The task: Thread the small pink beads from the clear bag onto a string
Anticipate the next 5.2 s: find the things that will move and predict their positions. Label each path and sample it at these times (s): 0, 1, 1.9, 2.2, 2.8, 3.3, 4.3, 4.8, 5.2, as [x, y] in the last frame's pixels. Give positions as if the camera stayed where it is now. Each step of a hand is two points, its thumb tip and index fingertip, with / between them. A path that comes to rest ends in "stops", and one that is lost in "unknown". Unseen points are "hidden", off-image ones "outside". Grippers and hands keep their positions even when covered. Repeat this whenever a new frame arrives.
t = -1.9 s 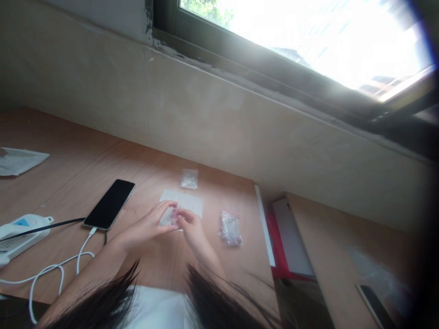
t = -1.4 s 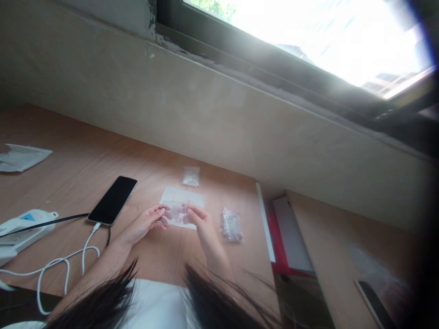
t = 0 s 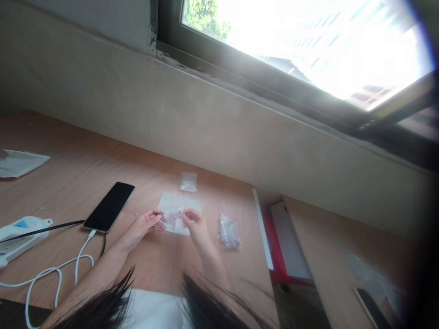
small clear zip bag: [174, 220] [171, 221] [175, 218] [182, 225] [182, 228] [177, 242] [185, 248] [229, 232] [228, 228]
left hand: [164, 216]/[165, 215] [157, 219]/[160, 213] [167, 224]/[168, 220] [174, 236]/[176, 232] [178, 223]/[178, 227] [181, 233]/[181, 241] [184, 228]/[185, 231] [166, 230]/[163, 234] [164, 231]/[161, 235]
right hand: [183, 214]/[180, 215] [175, 228]/[175, 226] [190, 220]/[190, 216] [195, 218]/[195, 221] [191, 225]/[191, 227] [187, 231]/[188, 235] [197, 242]/[193, 244] [235, 236]/[240, 235] [232, 236]/[230, 233]

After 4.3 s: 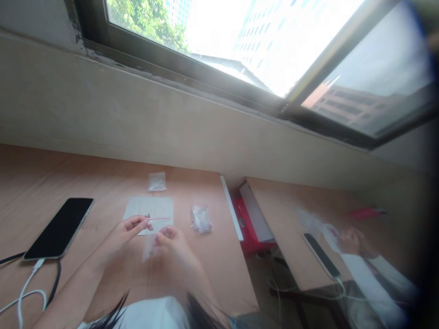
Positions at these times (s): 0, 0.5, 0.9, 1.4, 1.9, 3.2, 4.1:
small clear zip bag: [153, 241] [201, 218] [200, 214] [206, 219] [206, 219] hidden hidden
small clear zip bag: hidden hidden hidden [157, 180] [155, 180] [146, 223] [135, 227]
left hand: [148, 222]/[152, 226] [131, 230]/[130, 236] [129, 232]/[128, 238] [127, 229]/[127, 236] [126, 224]/[129, 233] [149, 228]/[154, 230] [137, 226]/[136, 235]
right hand: [161, 231]/[160, 235] [206, 219]/[210, 218] [204, 220]/[202, 219] [187, 200]/[186, 198] [164, 188]/[158, 190] [149, 221]/[149, 228] [139, 226]/[139, 233]

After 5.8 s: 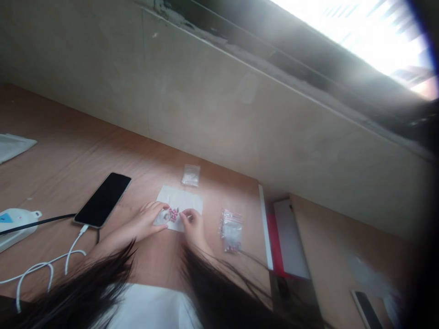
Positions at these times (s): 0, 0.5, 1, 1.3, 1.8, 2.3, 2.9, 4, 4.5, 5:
right hand: [182, 213]/[181, 216] [177, 211]/[178, 212] [173, 211]/[176, 211] [177, 213]/[178, 213] [174, 210]/[176, 208] [175, 211]/[176, 213] [174, 210]/[175, 211] [177, 207]/[178, 207] [172, 210]/[172, 211] unknown

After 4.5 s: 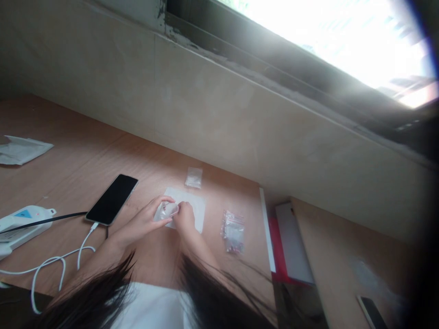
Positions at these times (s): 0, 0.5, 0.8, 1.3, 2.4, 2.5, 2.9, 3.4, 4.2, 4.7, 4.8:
small clear zip bag: [167, 211] [167, 213] [168, 213] [178, 221] [178, 233] [177, 232] [176, 232] [178, 233] [235, 240] [235, 229] [237, 224]
left hand: [171, 217]/[174, 202] [171, 220]/[176, 204] [173, 221]/[177, 204] [185, 221]/[181, 207] [174, 226]/[174, 229] [174, 226]/[173, 229] [175, 224]/[173, 228] [178, 226]/[178, 230] [165, 219]/[165, 221] [162, 222]/[159, 228] [162, 222]/[159, 228]

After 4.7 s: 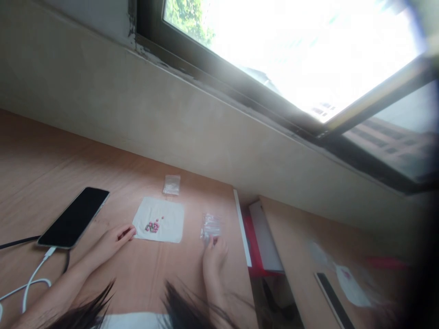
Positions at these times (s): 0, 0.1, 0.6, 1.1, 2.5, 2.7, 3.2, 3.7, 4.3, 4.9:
small clear zip bag: [213, 229] [214, 225] [214, 212] [216, 219] hidden hidden hidden hidden hidden hidden
small clear zip bag: hidden hidden [172, 182] [172, 181] [150, 234] [149, 243] [154, 239] [157, 226] [148, 225] [140, 224]
left hand: [137, 232]/[134, 239] [137, 232]/[134, 239] [137, 229]/[135, 238] [139, 225]/[139, 234] [152, 240]/[146, 243] [152, 244]/[150, 248] [154, 240]/[149, 247] [152, 223]/[145, 230] [151, 239]/[158, 216] [148, 231]/[147, 215]
right hand: [214, 236]/[213, 240] [215, 232]/[214, 236] [216, 215]/[213, 219] [178, 190]/[174, 191] [150, 233]/[153, 240] [151, 234]/[154, 243] [155, 234]/[156, 241] [164, 231]/[162, 236] [161, 230]/[159, 236] [167, 218]/[165, 216]

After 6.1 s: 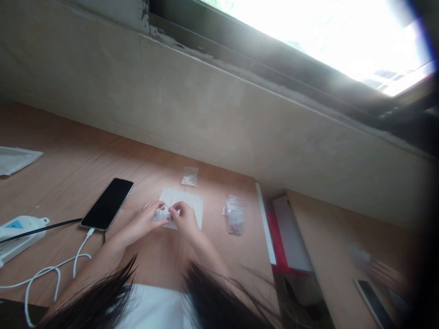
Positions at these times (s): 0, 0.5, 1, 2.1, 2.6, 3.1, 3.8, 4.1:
right hand: [174, 208]/[174, 210] [172, 215]/[174, 216] [172, 211]/[173, 209] [177, 210]/[176, 211] [181, 213]/[180, 212] [182, 212]/[181, 211] [178, 210]/[177, 208] [170, 219]/[168, 214]

